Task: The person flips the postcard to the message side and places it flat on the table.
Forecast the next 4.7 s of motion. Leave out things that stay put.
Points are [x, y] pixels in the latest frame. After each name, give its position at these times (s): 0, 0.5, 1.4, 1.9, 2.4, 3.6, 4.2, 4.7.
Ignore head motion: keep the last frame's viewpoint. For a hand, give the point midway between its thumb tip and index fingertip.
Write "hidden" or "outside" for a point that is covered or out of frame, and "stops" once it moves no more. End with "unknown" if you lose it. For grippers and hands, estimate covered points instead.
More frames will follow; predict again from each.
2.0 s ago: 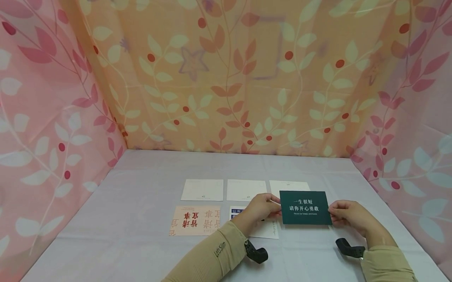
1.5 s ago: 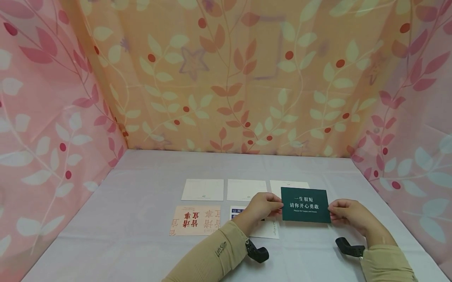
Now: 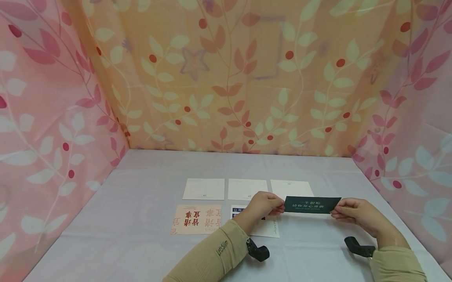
dark green postcard with white back: [311, 205] [311, 209] [307, 214] [306, 216] [305, 217] [305, 219] [304, 220] [301, 222]
left hand: [284, 204] [284, 206] [281, 207] [279, 206] [278, 208] [278, 210] stops
right hand: [335, 210] [332, 210] [329, 213] [328, 216] [327, 216] [326, 217] [327, 217] [325, 213]

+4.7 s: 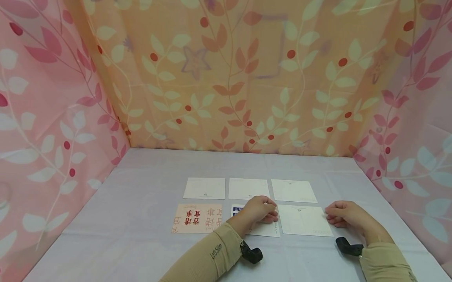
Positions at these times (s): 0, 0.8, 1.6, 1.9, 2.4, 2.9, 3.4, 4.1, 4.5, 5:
left hand: [275, 208] [265, 205] [253, 202] [246, 200] [233, 200] [228, 202] stops
right hand: [326, 213] [309, 207] [288, 206] [282, 206] [278, 208] [277, 210] stops

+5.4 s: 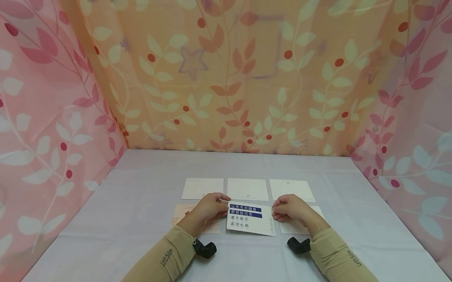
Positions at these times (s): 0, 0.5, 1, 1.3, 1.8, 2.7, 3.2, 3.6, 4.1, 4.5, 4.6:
white postcard with blue stripes: [251, 218] [250, 217] [248, 214] [247, 212] [247, 209] [248, 204] [249, 201] stops

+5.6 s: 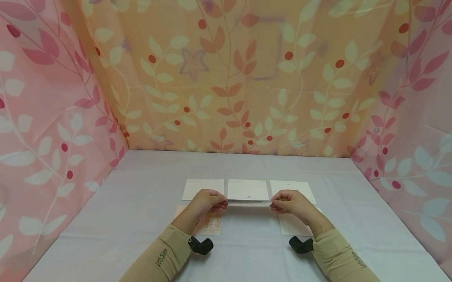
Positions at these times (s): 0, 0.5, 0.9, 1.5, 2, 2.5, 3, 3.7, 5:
white postcard with blue stripes: [249, 201] [250, 203] [249, 206] [250, 207] [250, 207] [249, 210] [249, 213] [250, 216] [247, 221]

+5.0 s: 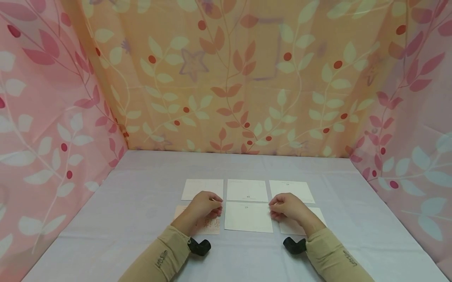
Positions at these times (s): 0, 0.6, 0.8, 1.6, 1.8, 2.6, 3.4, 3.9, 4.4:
left hand: [221, 205] [209, 202] [206, 201] [184, 205] [179, 205] [168, 207] stops
right hand: [269, 209] [253, 204] [248, 204] [230, 210] [228, 211] [224, 213] [220, 215] stops

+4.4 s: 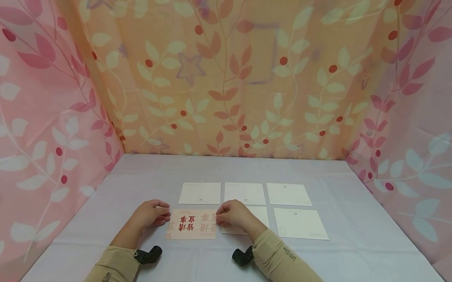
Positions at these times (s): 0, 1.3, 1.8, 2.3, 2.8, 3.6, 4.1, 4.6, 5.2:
pink postcard with red characters: [191, 224] [191, 221] [191, 220] [192, 217] [194, 214] [199, 209] [201, 206] stops
left hand: [166, 210] [171, 210] [170, 207] [171, 204] [173, 203] [175, 208] stops
right hand: [215, 219] [215, 220] [215, 220] [214, 220] [216, 217] [220, 211] stops

